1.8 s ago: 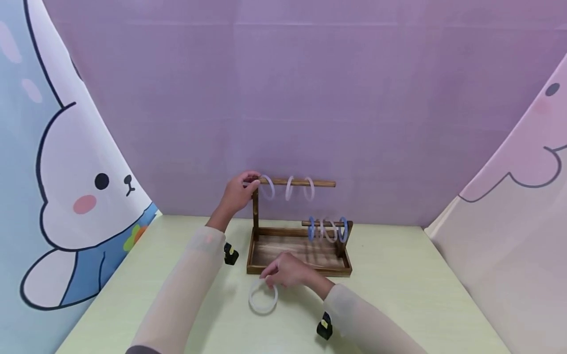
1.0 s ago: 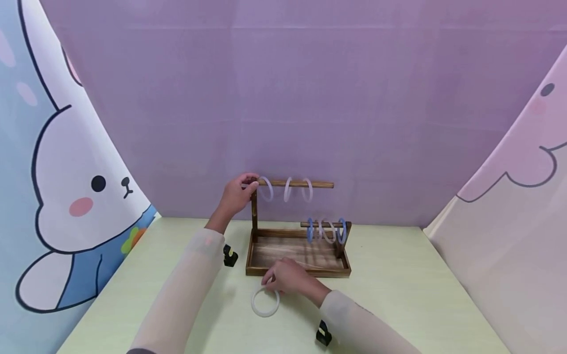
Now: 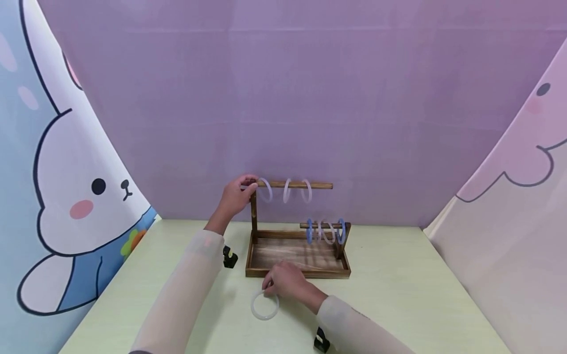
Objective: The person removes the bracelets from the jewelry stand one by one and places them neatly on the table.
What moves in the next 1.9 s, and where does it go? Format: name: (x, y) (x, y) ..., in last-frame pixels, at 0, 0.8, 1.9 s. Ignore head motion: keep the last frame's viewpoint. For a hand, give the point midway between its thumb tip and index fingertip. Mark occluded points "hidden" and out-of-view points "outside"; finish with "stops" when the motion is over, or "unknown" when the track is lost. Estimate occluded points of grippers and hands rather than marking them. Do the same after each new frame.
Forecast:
right hand: (261, 294) (270, 267) (302, 207)

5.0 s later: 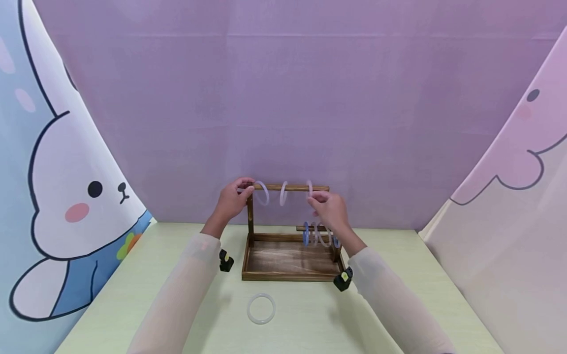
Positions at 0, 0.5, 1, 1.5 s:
translucent pink bangle bracelet: (310, 191) (317, 191) (323, 191) (331, 192)
right hand: (306, 198) (312, 198) (320, 197) (327, 197)

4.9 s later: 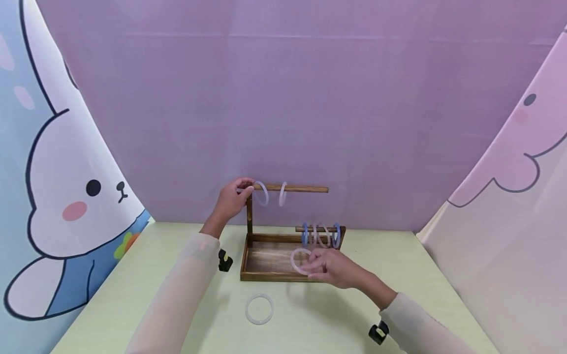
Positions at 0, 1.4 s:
translucent pink bangle bracelet: (302, 262) (295, 300)
right hand: (302, 275) (296, 314)

